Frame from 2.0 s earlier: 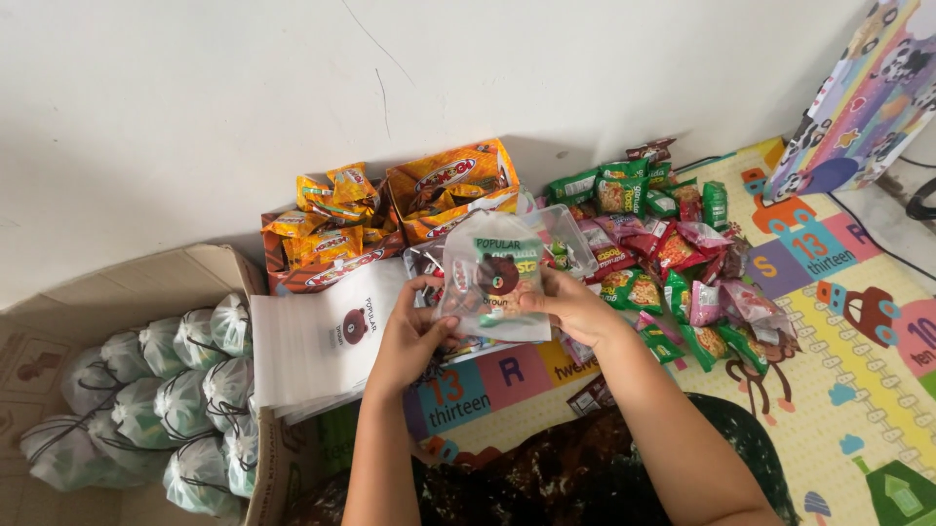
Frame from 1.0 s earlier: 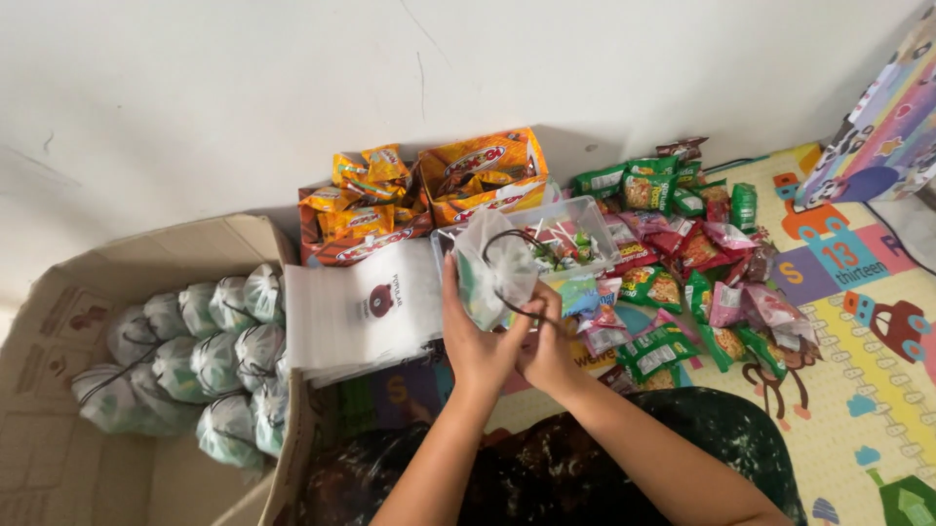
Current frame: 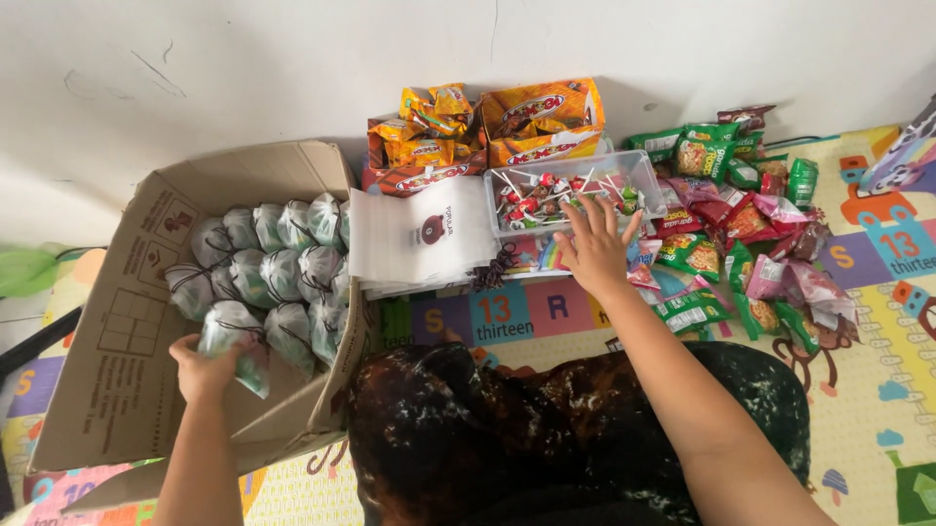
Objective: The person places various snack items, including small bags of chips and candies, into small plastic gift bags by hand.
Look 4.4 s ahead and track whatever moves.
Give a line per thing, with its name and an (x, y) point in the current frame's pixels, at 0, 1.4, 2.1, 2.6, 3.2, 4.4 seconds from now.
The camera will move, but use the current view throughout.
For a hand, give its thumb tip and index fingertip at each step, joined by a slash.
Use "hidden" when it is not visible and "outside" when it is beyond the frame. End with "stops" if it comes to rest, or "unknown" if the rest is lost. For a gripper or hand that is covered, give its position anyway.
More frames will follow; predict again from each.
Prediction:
filled drawstring gift bag: (233, 342) (267, 332) (265, 310) (268, 313) stops
translucent bear-print gift bag: (420, 234) (420, 234) (420, 234) (420, 234) (420, 234) (512, 238)
left hand: (246, 341)/(197, 345) (179, 344)/(219, 367) (209, 323)/(209, 372) (203, 229)/(135, 251) (488, 260)/(481, 235) (531, 290)/(528, 282)
right hand: (557, 232)/(562, 207) (560, 233)/(568, 214) (558, 226)/(565, 205) (560, 237)/(559, 211) (562, 241)/(563, 208) (537, 244)/(531, 248)

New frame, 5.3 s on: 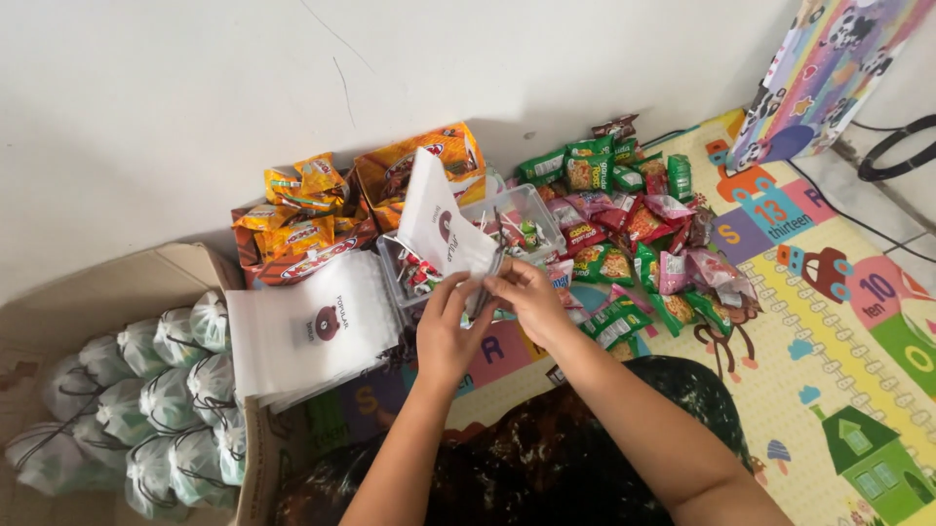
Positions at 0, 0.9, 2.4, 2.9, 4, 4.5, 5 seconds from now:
translucent bear-print gift bag: (443, 229) (431, 231) (448, 246) (431, 247) (455, 247) (497, 265) (484, 280)
green snack packet: (589, 165) (589, 165) (578, 245) (507, 287) (473, 271) (457, 267) (447, 276)
left hand: (491, 300)/(478, 281) (416, 293)/(422, 284) (435, 290)/(441, 267) (454, 310)/(442, 271) (519, 332)/(510, 294) (571, 374)/(576, 342) (419, 287)/(396, 261)
right hand: (483, 276)/(486, 275) (607, 179)/(602, 171) (616, 243)/(608, 231) (558, 298)/(514, 279) (515, 307)/(504, 289) (513, 290)/(494, 272) (523, 298)/(509, 290)

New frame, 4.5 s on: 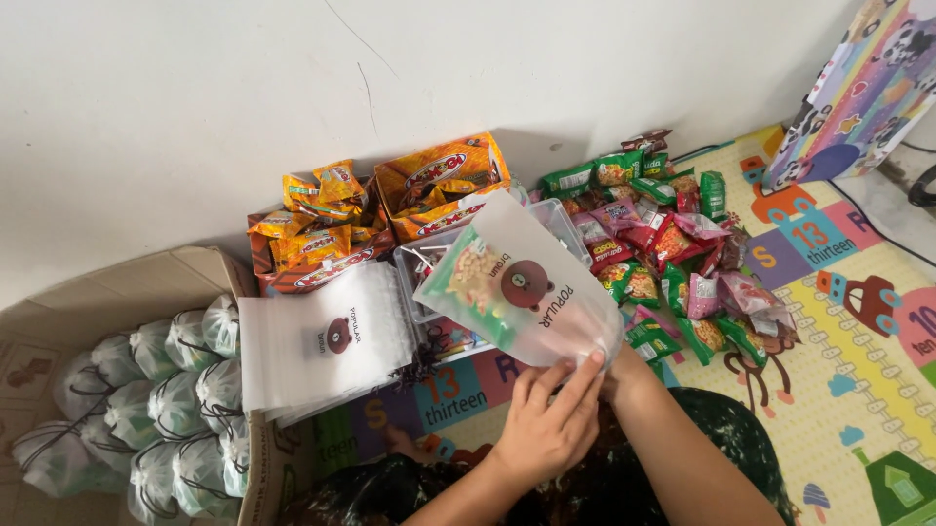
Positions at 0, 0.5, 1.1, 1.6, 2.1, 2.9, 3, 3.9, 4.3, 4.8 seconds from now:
translucent bear-print gift bag: (519, 283) (503, 296) (517, 295) (520, 303) (460, 276) (370, 222) (372, 219) (345, 223) (358, 220) (362, 222)
green snack packet: (477, 282) (466, 290) (472, 302) (475, 315) (425, 305) (360, 278) (362, 275) (346, 282) (355, 274) (355, 279)
left hand: (595, 403)/(601, 370) (440, 305)/(417, 275) (472, 308)/(459, 290) (472, 319)/(467, 308) (424, 291)/(425, 292) (339, 271)/(364, 254) (341, 272)/(365, 252) (310, 274)/(345, 255) (322, 274)/(354, 257) (329, 270)/(362, 255)
right hand: (535, 311)/(516, 290) (543, 316)/(529, 307) (522, 298)/(506, 295) (514, 293)/(499, 297) (569, 283)/(538, 276) (567, 214)/(559, 199) (548, 217)/(538, 202) (473, 203)/(479, 200) (450, 191)/(447, 175) (528, 179)/(538, 160)

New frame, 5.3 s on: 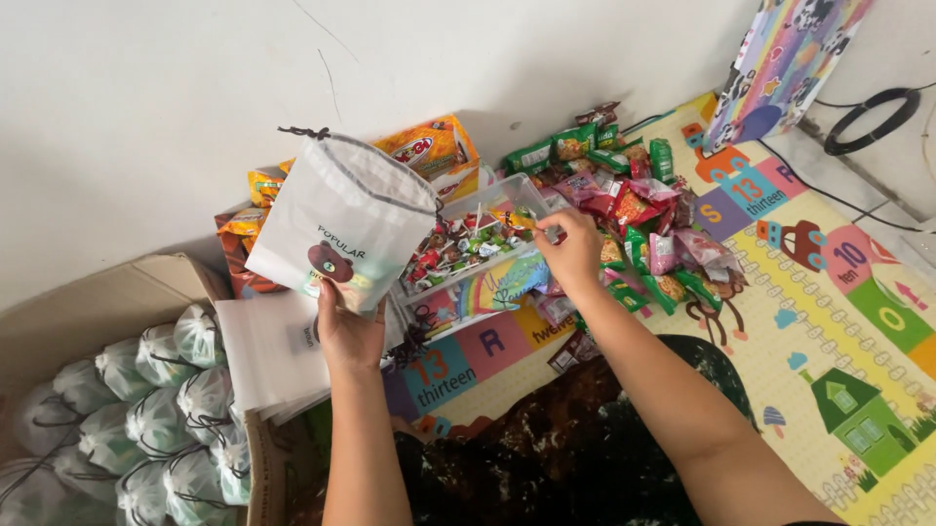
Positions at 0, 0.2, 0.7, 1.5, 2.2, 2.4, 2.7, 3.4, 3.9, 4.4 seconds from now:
translucent bear-print gift bag: (342, 224) (351, 227) (371, 238) (382, 227) (426, 222) (423, 225) (415, 227) (403, 225) (395, 229) (394, 225)
green snack packet: (339, 282) (344, 284) (360, 287) (376, 279) (414, 276) (407, 274) (401, 273) (391, 277) (382, 278) (375, 275)
pink Hello Panda packet: hidden hidden (567, 187) (594, 145) (461, 262) (462, 269) (462, 269) (459, 248) (451, 262) (450, 269)
left hand: (313, 278)/(341, 260) (321, 277)/(349, 261) (340, 282)/(359, 260) (353, 275)/(375, 262) (441, 273)/(413, 266) (451, 273)/(410, 265) (448, 271)/(407, 262) (411, 272)/(395, 266) (424, 267)/(389, 264) (427, 276)/(381, 263)
right hand: (534, 235)/(539, 227) (553, 234)/(549, 211) (583, 192)/(585, 183) (601, 161)/(604, 151) (496, 243)/(489, 237) (496, 240)/(491, 244) (499, 240)/(493, 241) (464, 265)/(479, 242) (447, 287)/(458, 248) (476, 273)/(480, 253)

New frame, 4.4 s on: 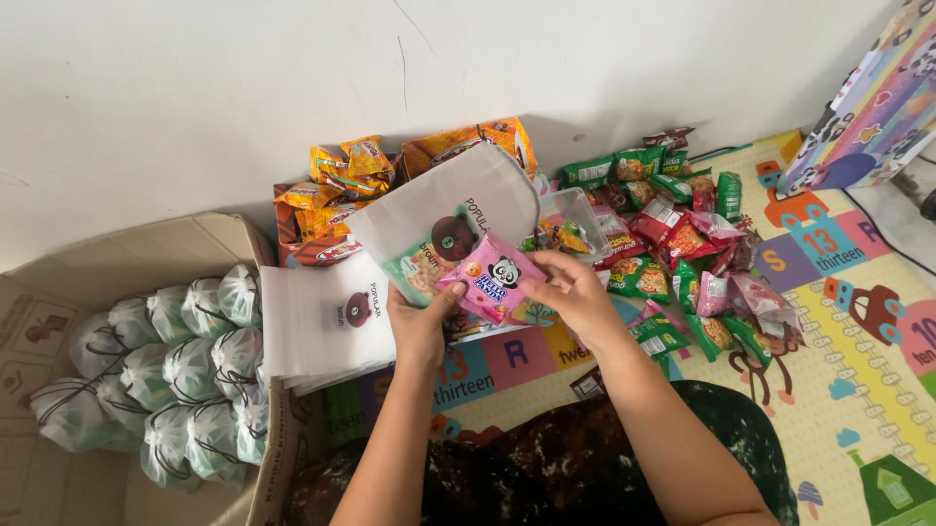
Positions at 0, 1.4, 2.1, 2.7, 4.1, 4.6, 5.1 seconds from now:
translucent bear-print gift bag: (445, 224) (519, 300) (524, 311) (532, 316) (383, 209) (396, 210) (431, 222)
green snack packet: (417, 270) (482, 336) (494, 339) (500, 341) (406, 263) (412, 265) (452, 265)
pink Hello Panda packet: (493, 278) (535, 271) (504, 284) (494, 284) (330, 252) (344, 255) (388, 259)
orange wrapped snack bar: (570, 238) (570, 238) (570, 238) (570, 238) (570, 238) (563, 244) (542, 244)
left hand: (469, 281)/(424, 259) (486, 332)/(485, 289) (491, 349)/(491, 304) (504, 346)/(496, 293) (374, 273)/(391, 258) (396, 276)/(397, 278) (439, 271)/(423, 258)
right hand: (520, 286)/(527, 266) (576, 306)/(578, 282) (533, 275)/(530, 270) (534, 263)/(526, 292) (558, 214)/(553, 202) (558, 260)/(574, 231) (555, 262)/(566, 226)

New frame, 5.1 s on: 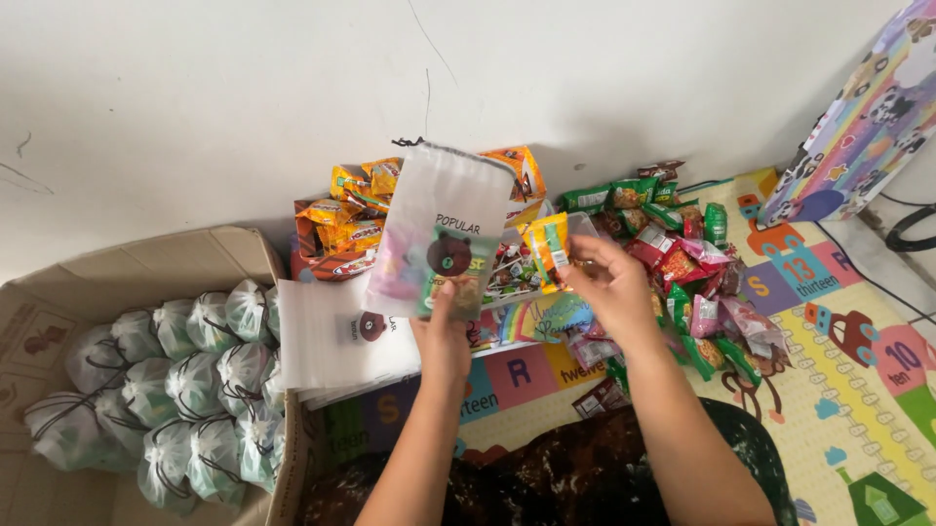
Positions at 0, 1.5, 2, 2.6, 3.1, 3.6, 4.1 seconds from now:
translucent bear-print gift bag: (442, 231) (476, 237) (478, 237) (546, 282) (554, 298) (572, 320) (568, 315)
green snack packet: (461, 272) (479, 277) (480, 293) (517, 324) (526, 337) (538, 349) (537, 340)
pink Hello Panda packet: (401, 264) (432, 276) (420, 265) (479, 270) (489, 279) (513, 288) (500, 281)
orange wrapped snack bar: (548, 250) (513, 287) (589, 252) (620, 257) (572, 273) (564, 286) (544, 282)
left hand: (449, 276)/(431, 265) (490, 287)/(483, 280) (451, 289)/(449, 269) (495, 300)/(490, 280) (521, 316)/(497, 283) (542, 330)/(511, 296) (537, 323)/(517, 301)
right hand: (558, 270)/(567, 237) (540, 268)/(549, 246) (636, 250)/(649, 238) (669, 243)/(660, 239) (606, 288)/(604, 281) (587, 287)/(587, 280) (584, 274)/(577, 265)

